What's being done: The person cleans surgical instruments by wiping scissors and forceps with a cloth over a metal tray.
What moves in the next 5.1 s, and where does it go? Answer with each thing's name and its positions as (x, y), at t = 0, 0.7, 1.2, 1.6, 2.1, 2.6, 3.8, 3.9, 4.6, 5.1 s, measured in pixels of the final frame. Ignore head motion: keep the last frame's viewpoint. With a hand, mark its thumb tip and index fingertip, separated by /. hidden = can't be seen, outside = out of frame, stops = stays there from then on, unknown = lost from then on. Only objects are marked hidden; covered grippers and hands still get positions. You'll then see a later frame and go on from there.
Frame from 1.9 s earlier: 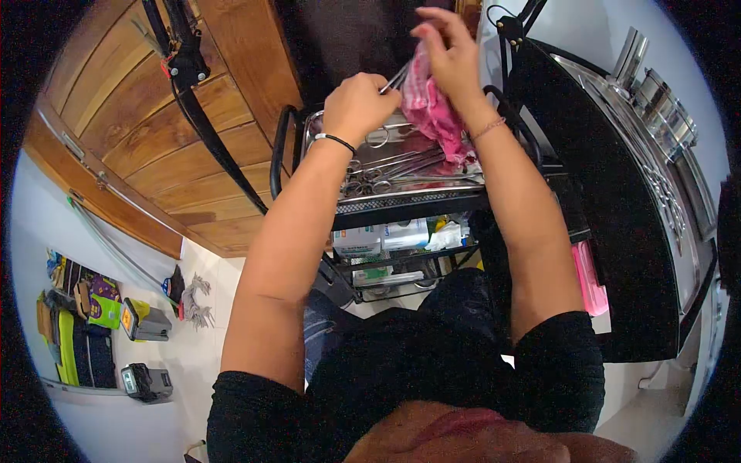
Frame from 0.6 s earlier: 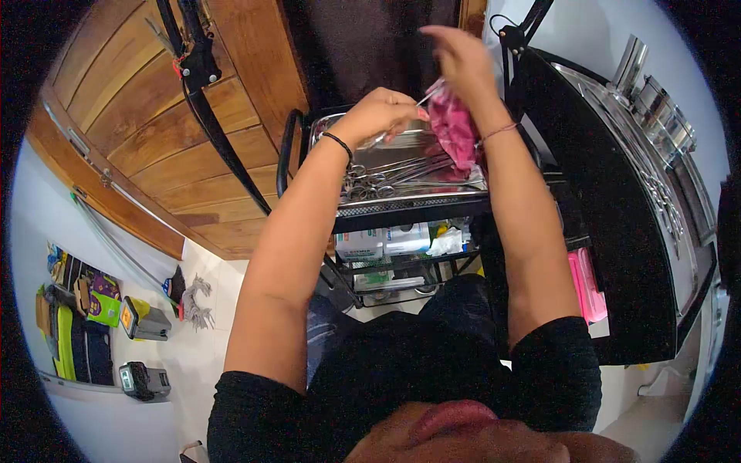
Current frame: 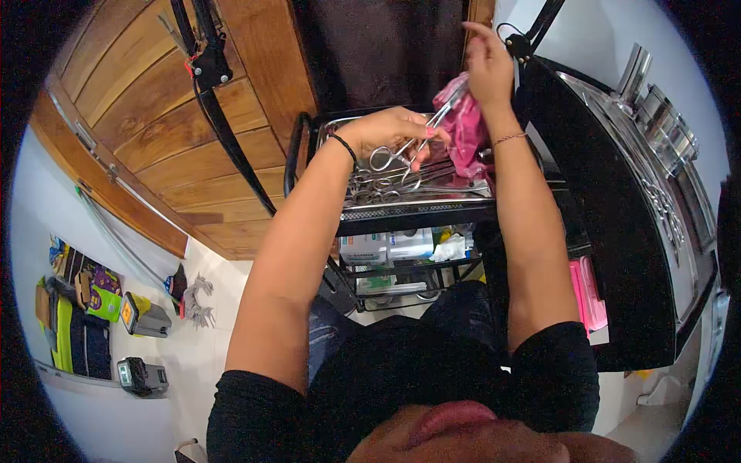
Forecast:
long steel ring-handled forceps: (438, 118) (412, 89) (384, 71) (400, 74) (411, 90) (413, 95) (407, 79) (394, 89) (384, 60) (374, 64)
pink checked cloth: (464, 130) (439, 146) (422, 116) (421, 116) (430, 101) (436, 96) (427, 116) (423, 126) (427, 136) (430, 142)
left hand: (434, 134)/(443, 146) (422, 103)/(422, 121) (398, 79)/(402, 101) (401, 85)/(404, 111) (412, 105)/(403, 129) (412, 108)/(402, 129) (385, 76)/(389, 90) (384, 69)/(388, 83) (370, 12)/(389, 24) (366, 17)/(380, 28)
right hand: (476, 44)/(467, 27) (431, 49)/(457, 14) (408, 79)/(393, 56) (409, 76)/(391, 72) (435, 52)/(424, 56) (443, 50)/(430, 49) (407, 81)/(396, 78) (398, 92)/(388, 90) (399, 105)/(390, 107) (408, 113)/(410, 122)

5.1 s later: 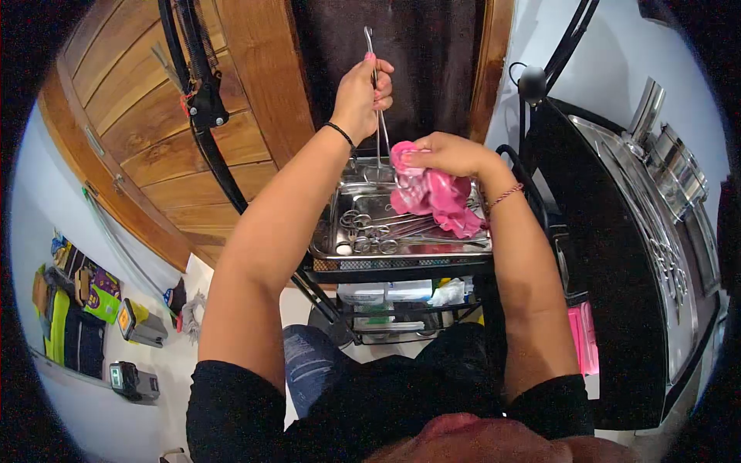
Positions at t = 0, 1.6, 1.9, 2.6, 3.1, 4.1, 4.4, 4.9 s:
long steel ring-handled forceps: (379, 106) (363, 108) (365, 108) (362, 100) (355, 98) (354, 99) (379, 109) (374, 104)
pink checked cloth: (433, 192) (435, 198) (433, 198) (426, 187) (433, 194) (424, 167) (419, 176) (418, 184)
left hand: (371, 54)/(386, 68) (349, 51)/(370, 68) unknown
right hand: (412, 160)/(413, 170) (414, 174)/(409, 177) (415, 177)/(410, 181) (413, 162)/(410, 166) (420, 164)/(415, 170) (415, 131)/(402, 127) (405, 142)/(392, 141) (401, 145)/(392, 147)

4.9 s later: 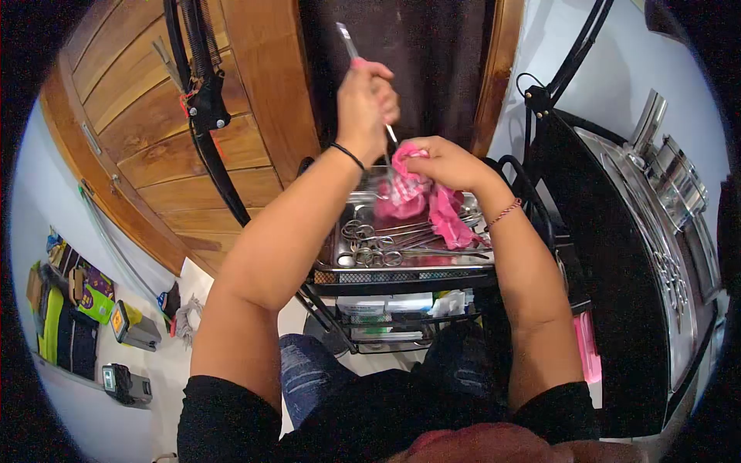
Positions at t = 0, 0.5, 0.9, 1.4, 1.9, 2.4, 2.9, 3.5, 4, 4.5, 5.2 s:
long steel ring-handled forceps: (381, 110) (356, 104) (348, 100) (347, 97) (391, 117) (385, 116) (394, 121) (387, 118) (398, 128) (434, 108) (443, 108)
pink checked cloth: (424, 194) (426, 190) (424, 189) (430, 160) (419, 182) (422, 209) (421, 217) (422, 205) (420, 206) (430, 172) (445, 169)
right hand: (407, 154)/(398, 155) (416, 153)/(411, 157) (416, 149)/(410, 153) (420, 137)/(413, 132) (410, 159)/(400, 159) (403, 177)/(405, 185) (404, 186)/(410, 195) (398, 171)/(397, 173) (400, 174)/(398, 178) (425, 126)/(416, 123) (446, 112)/(435, 110)

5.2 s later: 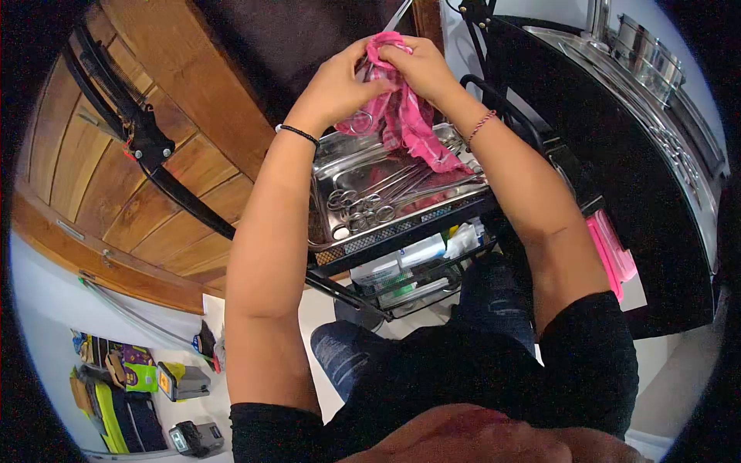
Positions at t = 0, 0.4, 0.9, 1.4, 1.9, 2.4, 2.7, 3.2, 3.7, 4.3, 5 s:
long steel ring-handled forceps: (377, 49) (377, 51) (375, 47) (372, 54) (365, 49) (365, 52) (368, 53) (367, 59) (367, 66) (372, 70) (375, 75)
pink checked cloth: (403, 106) (403, 96) (420, 72) (420, 72) (419, 72) (420, 75) (416, 76) (411, 87) (415, 88) (420, 93) (417, 96)
left hand: (383, 79)/(382, 48) (366, 77)/(370, 43) (366, 64)/(374, 40) (367, 71)/(380, 46) (352, 73)/(366, 47) (360, 69)/(368, 43) (363, 69)/(373, 50) (361, 73)/(373, 56) (364, 76)/(375, 57) (370, 83)/(382, 64) (367, 94)/(382, 77)
right hand: (381, 52)/(371, 54) (393, 37)/(382, 45) (436, 15)/(418, 22) (457, 4)/(429, 6) (449, 16)/(429, 15) (440, 19)/(423, 20) (424, 19)/(410, 24) (413, 27)/(404, 39) (424, 23)/(404, 35) (426, 28)/(405, 37) (419, 25)/(394, 42)

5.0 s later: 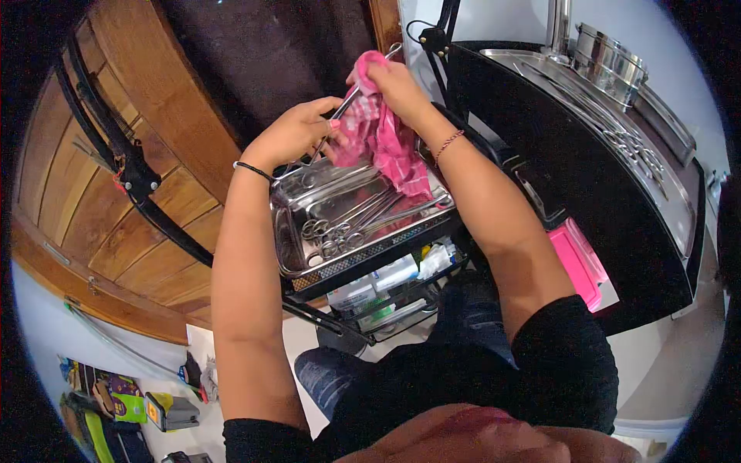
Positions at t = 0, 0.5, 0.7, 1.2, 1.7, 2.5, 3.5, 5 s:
long steel ring-handled forceps: (340, 110) (336, 107) (340, 110) (331, 105) (324, 98) (318, 103) (299, 97) (306, 92)
left hand: (333, 128)/(347, 111) (332, 120)/(346, 105) (333, 123)/(348, 108) (333, 115)/(335, 122) (326, 105)/(330, 115) (324, 109)/(322, 114) (318, 95)/(310, 112) (311, 92)/(313, 106)
right hand: (380, 60)/(357, 77) (385, 57)/(360, 72) (385, 57)/(361, 72) (387, 54)/(363, 67) (382, 60)/(374, 73) (381, 63)/(387, 59) unknown

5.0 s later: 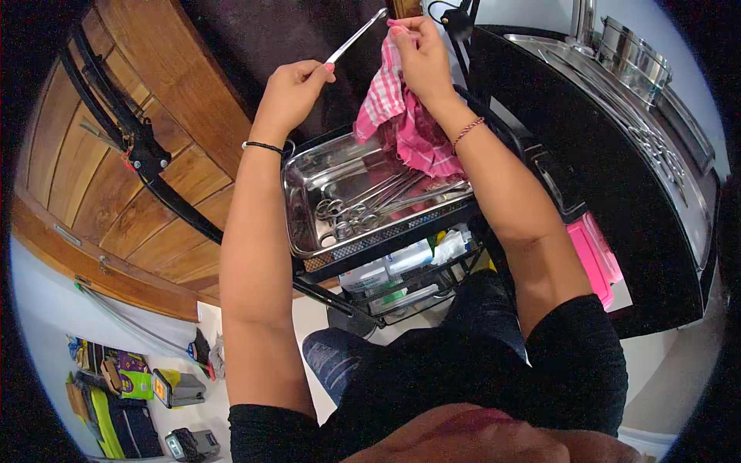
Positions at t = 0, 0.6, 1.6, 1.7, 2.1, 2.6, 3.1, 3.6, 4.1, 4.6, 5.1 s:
long steel ring-handled forceps: (322, 69) (327, 73) (327, 75) (326, 74) (326, 77) (327, 84) (334, 86) (327, 84) (321, 81) (335, 86) (333, 85)
pink checked cloth: (405, 116) (407, 112) (408, 116) (405, 117) (406, 117) (409, 123) (408, 124) (407, 119) (399, 125) (398, 130) (401, 131)
left hand: (328, 69)/(329, 83) (331, 76)/(331, 88) (328, 77)/(321, 81) (329, 77)/(322, 82) (329, 78)/(321, 83) (328, 84)/(322, 92) (335, 88)/(327, 96) (328, 86)/(321, 95) (326, 82)/(321, 91) (336, 89)/(332, 100) (334, 89)/(327, 98)
right hand: (397, 33)/(395, 25) (396, 36)/(398, 26) (397, 36)/(392, 37) (396, 38)/(391, 38) (398, 38)/(386, 38) (394, 46)/(385, 47) (403, 41)/(393, 40) (399, 38)/(392, 36) (369, 67)/(371, 72) (367, 68)/(365, 63) (360, 70)/(356, 65)

